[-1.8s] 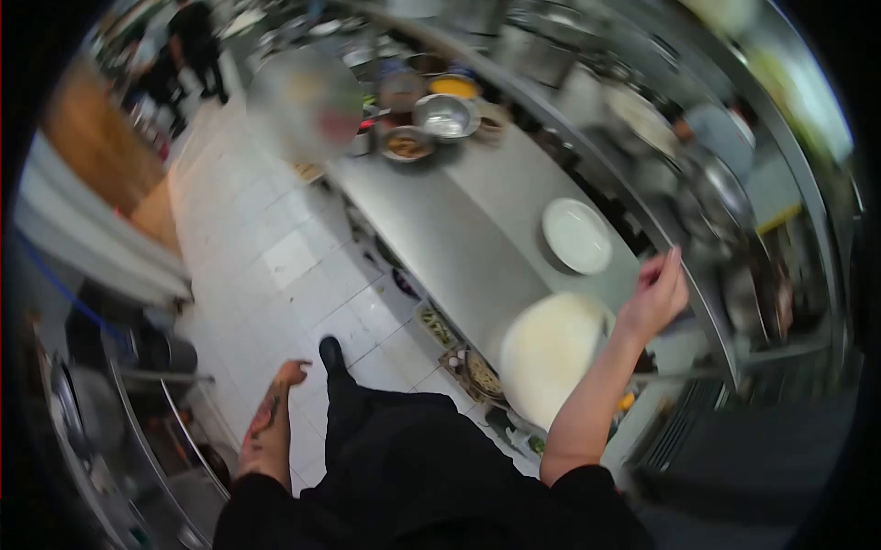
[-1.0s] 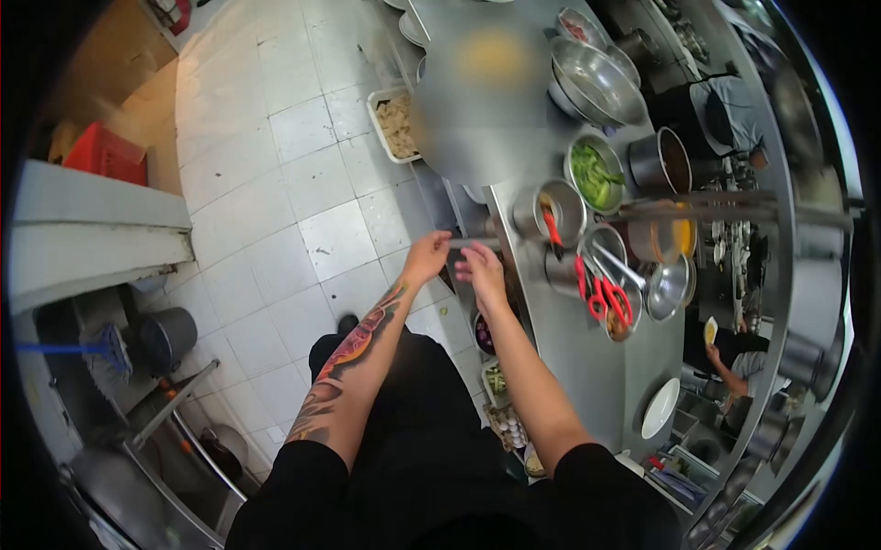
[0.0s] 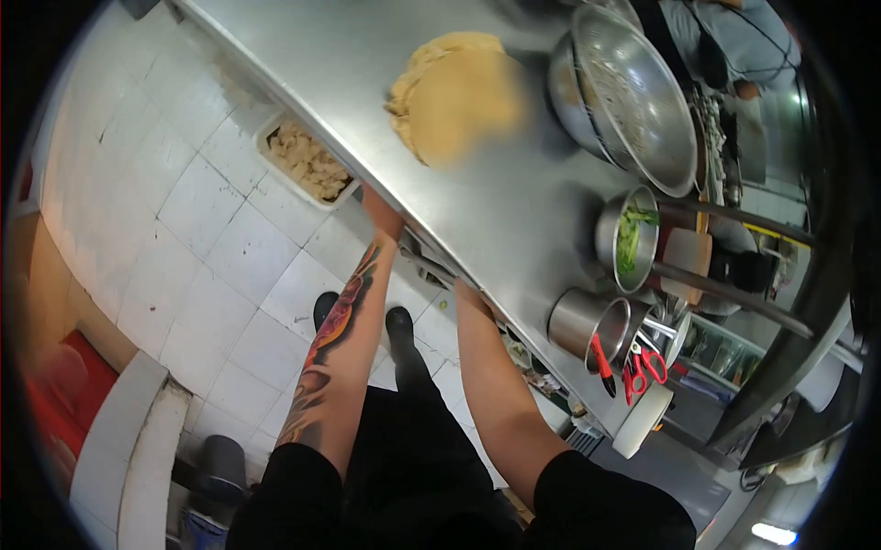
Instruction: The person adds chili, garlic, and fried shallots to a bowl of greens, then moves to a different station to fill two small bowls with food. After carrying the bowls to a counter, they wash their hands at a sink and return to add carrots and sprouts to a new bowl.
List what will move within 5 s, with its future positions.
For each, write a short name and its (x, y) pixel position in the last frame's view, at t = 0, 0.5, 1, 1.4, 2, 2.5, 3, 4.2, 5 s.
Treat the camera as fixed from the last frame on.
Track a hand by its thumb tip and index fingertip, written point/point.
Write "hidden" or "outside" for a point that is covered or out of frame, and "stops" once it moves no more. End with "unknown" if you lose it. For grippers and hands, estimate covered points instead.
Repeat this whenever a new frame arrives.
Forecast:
small white square bowl: (369, 230) (358, 314) (618, 418) (663, 330) stops
small white square bowl: (451, 290) (469, 405) (639, 396) (641, 381) (658, 374) stops
left hand: (400, 186)/(383, 174) (344, 343)/(329, 323) (608, 427)/(608, 415) (661, 346)/(652, 331) (385, 480)/(379, 481) (436, 437)/(432, 428) (391, 441)/(387, 440) (485, 459)/(475, 456) (463, 453)/(451, 441)
right hand: (472, 253)/(469, 253) (489, 408)/(481, 401) (640, 411)/(641, 403) (635, 395)/(634, 389) (641, 397)/(635, 387) (618, 409)/(618, 402) (603, 406)/(613, 396) stops

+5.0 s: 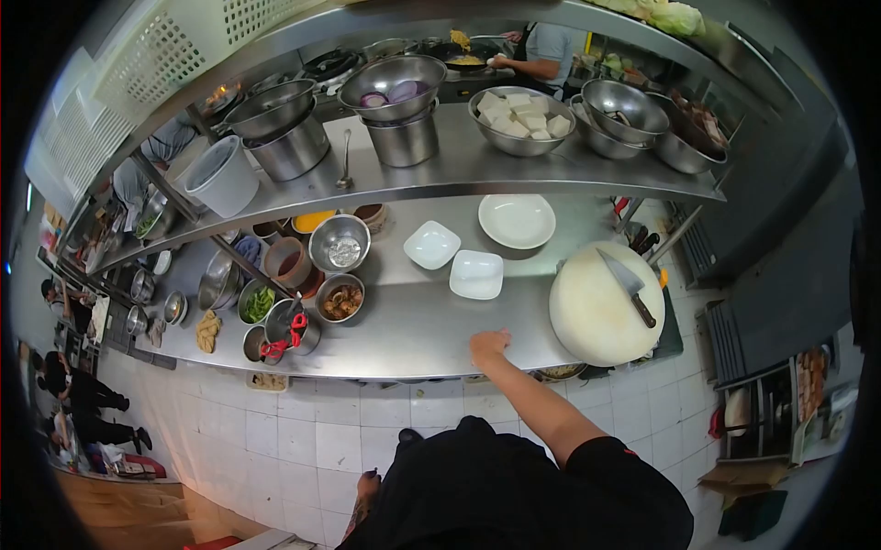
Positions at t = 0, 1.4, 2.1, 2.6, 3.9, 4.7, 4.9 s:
small white square bowl: (432, 245) (432, 245) (432, 245) (423, 264) (362, 404) (202, 425) (177, 402)
small white square bowl: (476, 274) (476, 274) (476, 274) (476, 274) (475, 276) (252, 397) (197, 378)
left hand: (378, 472)/(375, 469) (394, 474)/(391, 472) (422, 295)/(418, 290) (419, 280)/(415, 277) (360, 428)/(356, 418) (211, 442)/(210, 439) (185, 418)/(186, 416)
right hand: (480, 354)/(486, 343) (473, 360)/(496, 333) (473, 368)/(493, 333) (474, 368)/(494, 334) (492, 290)/(492, 286) (277, 396)/(275, 390) (215, 374)/(213, 369)

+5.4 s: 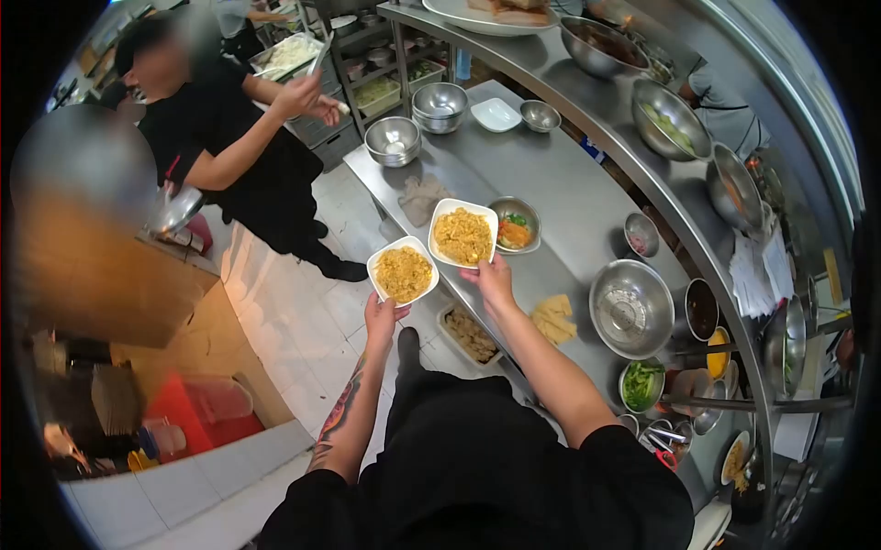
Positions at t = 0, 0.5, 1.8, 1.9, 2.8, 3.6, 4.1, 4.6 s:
small white square bowl: (403, 271) (350, 267) (407, 204) (413, 202) (422, 202) (580, 391) (587, 392) (587, 392)
small white square bowl: (463, 234) (419, 239) (454, 163) (458, 159) (497, 309) (574, 479) (593, 500) (625, 496)
left hand: (392, 295)/(390, 283) (335, 284)/(338, 273) (399, 220)/(397, 215) (403, 217)/(401, 213) (407, 216)/(410, 208) (557, 388)/(567, 379) (607, 461)/(626, 441) (619, 453)/(632, 426)
right hand: (481, 255)/(476, 245) (434, 260)/(436, 254) (462, 181)/(466, 175) (467, 177)/(470, 171) (508, 338)/(513, 324) (568, 497)/(574, 485) (581, 519)/(587, 507) (618, 510)/(622, 499)

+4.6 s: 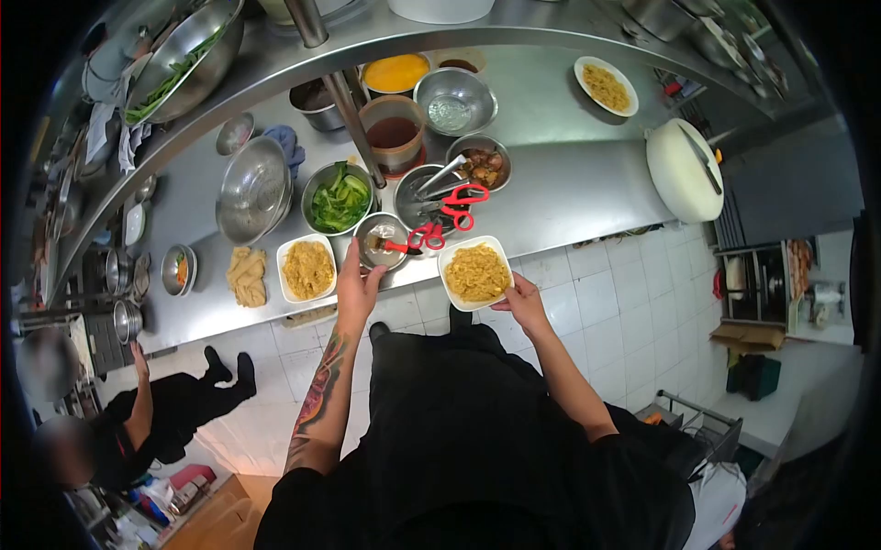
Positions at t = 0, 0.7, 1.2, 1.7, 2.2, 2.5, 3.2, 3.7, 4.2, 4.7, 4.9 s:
small white square bowl: (476, 272) (421, 288) (353, 258) (359, 251) (359, 251) (359, 251) hidden hidden hidden hidden hidden
large round white dish: (606, 87) (606, 87) (606, 87) (606, 87) (606, 87) (611, 91) (602, 92) (609, 135) (675, 263) (679, 465) (661, 516)
small steel pot with red brush: (381, 242) (400, 208) (400, 208) (400, 208) (400, 208) (400, 208) hidden hidden hidden hidden hidden
left hand: (385, 265)/(358, 236) (343, 277)/(330, 269) (287, 289)/(277, 277) (323, 333)/(323, 333) (614, 161)/(605, 147) (610, 104)/(579, 88) (595, 102)/(583, 97) (602, 150)/(590, 148) (654, 273)/(650, 262) (688, 438)/(690, 439) (683, 494)/(680, 495)
right hand: (507, 284)/(499, 269) (454, 293)/(444, 278) (380, 273)/(379, 256) (467, 299)/(471, 295) (639, 312)/(640, 304) (598, 416)/(599, 413) (611, 386)/(609, 384) (586, 414)/(585, 409) (630, 424)/(631, 419) (658, 496)/(655, 487) (634, 545)/(632, 536)

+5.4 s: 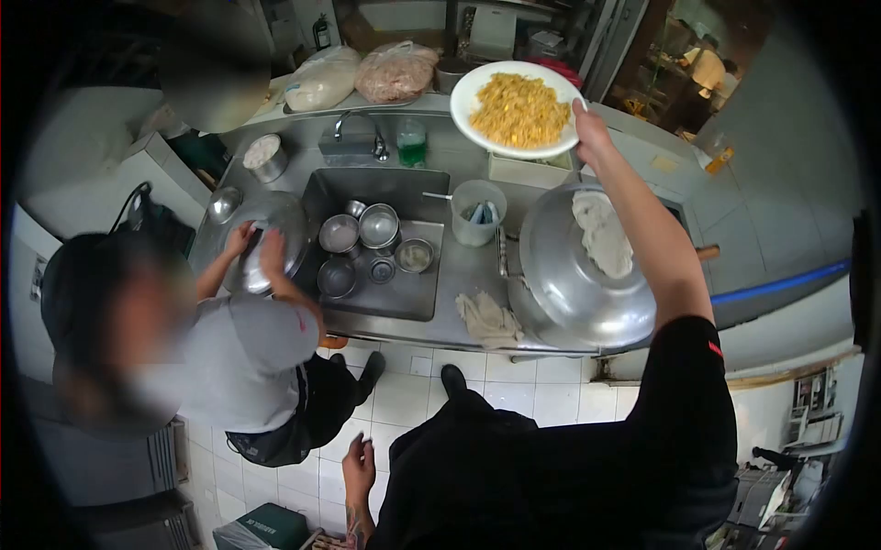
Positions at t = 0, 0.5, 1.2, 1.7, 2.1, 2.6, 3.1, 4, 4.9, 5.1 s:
large round white dish: (519, 110) (525, 88) (520, 87) (520, 88) (520, 88) (520, 88) (520, 88) (520, 88) hidden hidden
left hand: (368, 441)/(362, 430) (390, 522)/(391, 524) (359, 482)/(363, 483) (419, 299)/(420, 295) (399, 171)/(387, 151) (344, 163)/(351, 166) (372, 209)/(375, 208) (402, 279)/(391, 273) (587, 440)/(604, 435) (574, 431)/(589, 418)
right hand: (571, 97)/(561, 101) (554, 96)/(551, 99) (536, 93)/(541, 97) (436, 95)/(436, 93) (426, 131)/(427, 127) (391, 208)/(388, 207) (336, 158)/(333, 158) (426, 316)/(424, 310) outside (436, 548)/(435, 549)

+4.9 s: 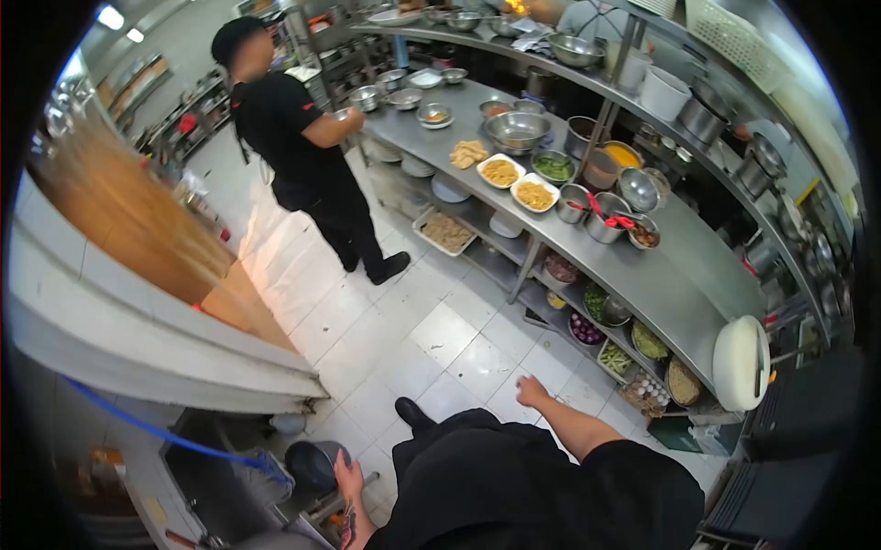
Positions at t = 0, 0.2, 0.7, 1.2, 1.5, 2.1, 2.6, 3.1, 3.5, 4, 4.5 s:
left hand: (356, 459)/(339, 446) (363, 458)/(345, 448) (316, 365)/(312, 362) (316, 357)/(317, 350) (299, 330)/(304, 328) (290, 345)/(290, 346) (401, 313)/(400, 316) (457, 293)/(459, 297) (453, 261)/(454, 267) (418, 306)/(420, 311) (322, 338)/(322, 341)
right hand: (520, 391)/(519, 383) (558, 418)/(560, 412) (518, 358)/(519, 349) (498, 336)/(497, 335) (468, 361)/(467, 363) (463, 343)/(463, 346) (501, 370)/(502, 375) (532, 366)/(529, 362) (533, 348)/(531, 344) (539, 349)/(536, 348) (498, 337)/(491, 336)

